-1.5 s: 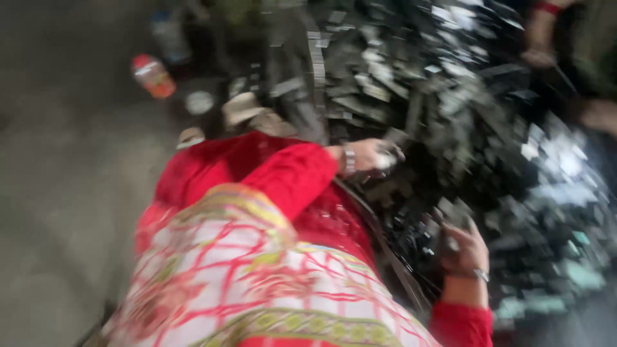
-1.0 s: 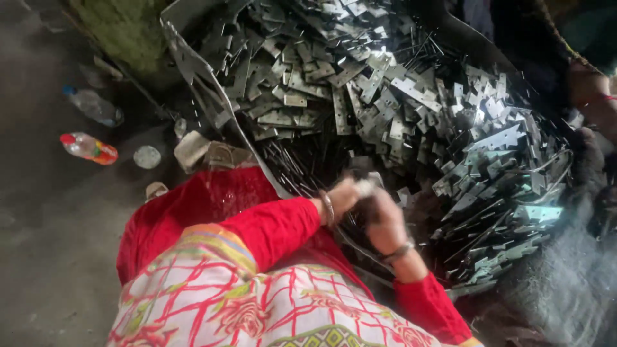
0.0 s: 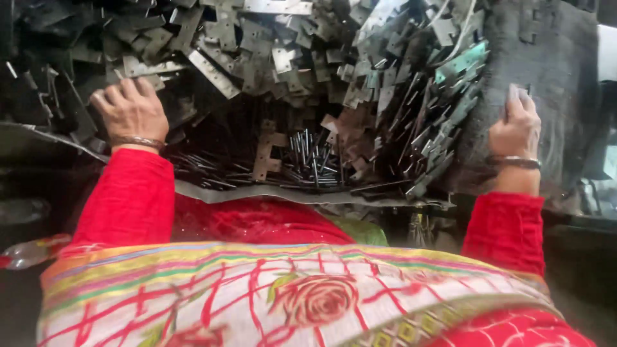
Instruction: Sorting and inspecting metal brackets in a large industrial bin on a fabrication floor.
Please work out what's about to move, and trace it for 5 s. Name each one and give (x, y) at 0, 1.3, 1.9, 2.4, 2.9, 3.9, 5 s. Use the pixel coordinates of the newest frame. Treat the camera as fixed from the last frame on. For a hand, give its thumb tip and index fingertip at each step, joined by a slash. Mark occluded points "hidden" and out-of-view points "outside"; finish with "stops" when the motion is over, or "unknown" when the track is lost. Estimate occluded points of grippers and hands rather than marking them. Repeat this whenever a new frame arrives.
rusty hinge leaf: hidden (313, 141) (345, 126) (271, 159) (307, 135) (499, 109) hidden
steel hinge leaf: (130, 75) (246, 129) (245, 132) (252, 155) (304, 136) (496, 109) hidden
left hand: (141, 95)/(137, 94) (252, 141)/(237, 132) (232, 140)/(238, 133) (238, 141)/(261, 132) (191, 129)/(153, 101) (201, 136)/(202, 132) (215, 145)/(207, 136)
right hand: (507, 112)/(510, 88) (323, 145)/(322, 139) (371, 138)/(375, 130) (296, 176)/(289, 152) (328, 155)/(321, 133) (485, 127)/(497, 105) (350, 117)/(348, 119)

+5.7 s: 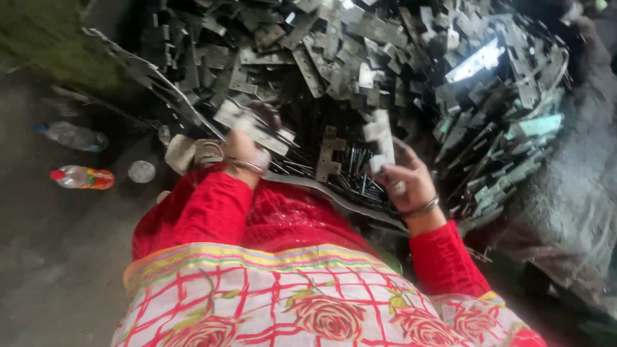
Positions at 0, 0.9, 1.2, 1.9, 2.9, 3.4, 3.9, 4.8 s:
steel hinge leaf: (253, 125) (458, 158) outside (574, 210) (574, 210) (574, 210) hidden hidden
steel hinge leaf: (379, 140) (463, 160) outside (581, 212) (581, 212) (581, 212) hidden hidden
steel hinge leaf: hidden hidden hidden (278, 115) (314, 124) (294, 149) (383, 161) (577, 205)
steel hinge leaf: hidden hidden hidden hidden (380, 159) (304, 158) (387, 162) (584, 208)
left hand: (263, 115)/(266, 115) (266, 107)/(272, 90) (252, 100)/(263, 92) (276, 125)/(254, 99) (307, 136)/(307, 117) (299, 137)/(315, 139) (265, 119)/(244, 100) (299, 151)/(309, 147)
right hand: (388, 166)/(389, 138) (473, 178)/(470, 154) outside (370, 172)/(371, 150) (382, 169)/(382, 150) (322, 186)/(306, 168) (404, 182)/(392, 152) (472, 174)/(483, 156)

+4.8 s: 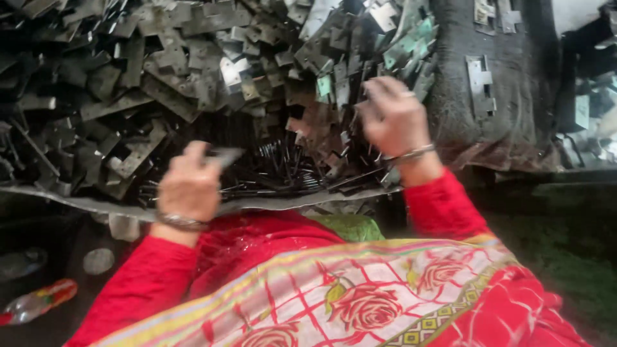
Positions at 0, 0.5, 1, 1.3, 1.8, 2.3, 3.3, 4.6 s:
steel hinge leaf: (222, 157) (171, 149) (252, 170) (246, 171) (202, 146) (236, 174) (511, 56) (461, 67)
rusty hinge leaf: hidden hidden (297, 145) (335, 130) (292, 134) (244, 174) (516, 56) (469, 66)
steel hinge leaf: hidden hidden hidden hidden hidden hidden (187, 145) (197, 168)
left hand: (203, 170)/(212, 160) (187, 156)/(170, 126) (255, 166)/(258, 161) (245, 171)/(242, 173) (224, 155)/(221, 134) (230, 158)/(246, 150) (182, 162)/(176, 155) (193, 168)/(197, 165)
right hand: (374, 102)/(373, 80) (323, 109)/(326, 90) (306, 147)/(303, 139) (358, 108)/(358, 104) (315, 137)/(304, 134) (275, 215)/(253, 207) (494, 77)/(516, 37) (289, 136)/(287, 131)

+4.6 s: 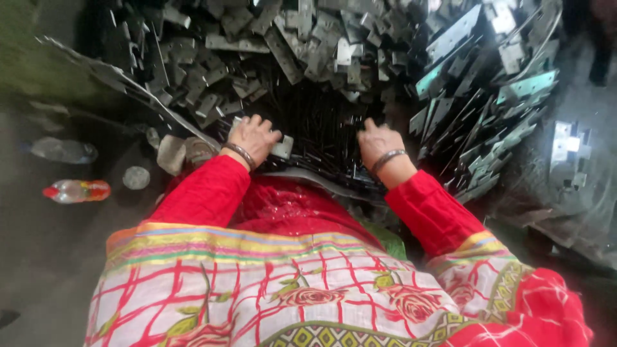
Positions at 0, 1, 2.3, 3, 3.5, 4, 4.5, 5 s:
steel hinge leaf: (272, 143) (252, 108) (296, 153) (352, 137) (454, 132) (586, 158) (564, 159) (564, 159)
steel hinge leaf: hidden hidden (304, 157) (359, 136) (463, 136) (589, 161) (570, 160) (570, 160)
steel hinge leaf: hidden hidden hidden hidden hidden (300, 142) (294, 133) (217, 103)
left hand: (269, 141)/(272, 140) (268, 115)/(274, 114) (291, 137)/(311, 134) (214, 74)/(208, 59) (206, 85)/(200, 85) (288, 134)/(298, 115) (285, 123)/(289, 119) (205, 71)/(216, 65)
right hand: (365, 149)/(366, 144) (378, 137)/(381, 130) (318, 177)/(303, 168) (379, 152)/(366, 124) (486, 170)/(488, 140) (571, 192)/(605, 166) (464, 117)/(460, 106) (312, 76)/(306, 51)

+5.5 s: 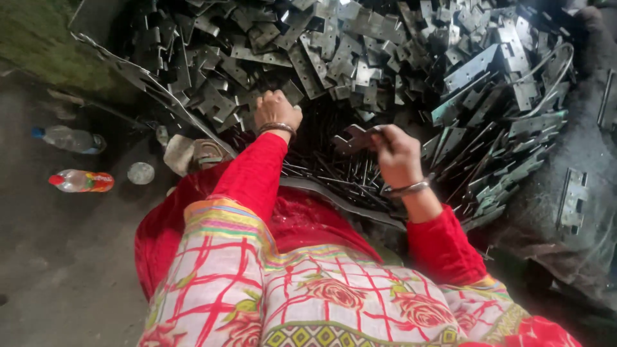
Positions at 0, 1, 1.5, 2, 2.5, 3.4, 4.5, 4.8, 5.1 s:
steel hinge leaf: (284, 94) (359, 145) outside outside outside (568, 188) (568, 188) hidden hidden
steel hinge leaf: (355, 140) (365, 148) outside outside outside (573, 190) (573, 190) hidden hidden
steel hinge leaf: hidden hidden (266, 118) (268, 142) (312, 137) (283, 91) (263, 129) (297, 152) (316, 121)
steel hinge leaf: hidden hidden hidden hidden hidden (332, 58) (348, 155) (303, 154) (322, 120)
left hand: (294, 107)/(281, 99) (336, 143)/(334, 119) (271, 137)/(267, 85) (281, 135)/(260, 99) (299, 124)/(296, 117) (272, 96)/(271, 85) (276, 124)/(287, 117) (291, 130)/(310, 125) (313, 136)/(309, 114)
right hand: (376, 132)/(375, 130) (373, 168)/(366, 139) (572, 192)/(595, 171) outside (593, 164)/(598, 146) (333, 95)/(329, 81) (356, 151)/(350, 144) (321, 157)/(289, 135) (336, 150)/(329, 118)

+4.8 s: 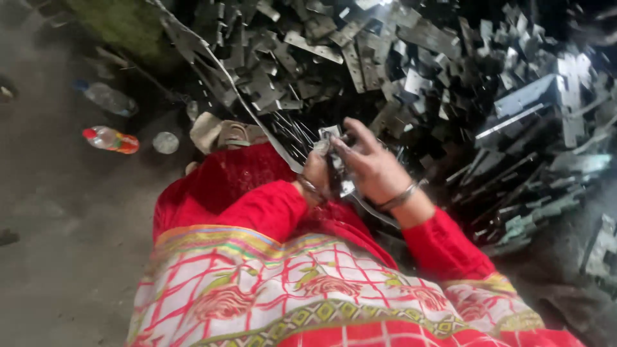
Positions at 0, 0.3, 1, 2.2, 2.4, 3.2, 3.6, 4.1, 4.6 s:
steel hinge leaf: (333, 159) (358, 132) (536, 207) hidden hidden hidden hidden hidden hidden
steel hinge leaf: (338, 162) (364, 132) (544, 213) hidden hidden hidden hidden hidden hidden
steel hinge leaf: hidden hidden hidden (289, 67) (326, 97) (307, 116) (319, 139) (417, 165) outside
rusty hinge leaf: hidden hidden hidden hidden (364, 150) (386, 132) (329, 143) (422, 168) outside
left hand: (329, 136)/(348, 135) (352, 146)/(351, 124) (272, 114)/(267, 101) (301, 72)/(303, 62) (321, 106)/(321, 86) (320, 123)/(324, 117) (326, 130)/(341, 117) (323, 128)/(328, 111) (281, 98)/(273, 93)
right hand: (358, 169)/(332, 142) (373, 165)/(371, 132) (545, 236)/(556, 209) (366, 138)/(380, 98) (369, 140)/(376, 115) (394, 148)/(394, 130) (370, 153)/(366, 132) (439, 188)/(432, 156) outside

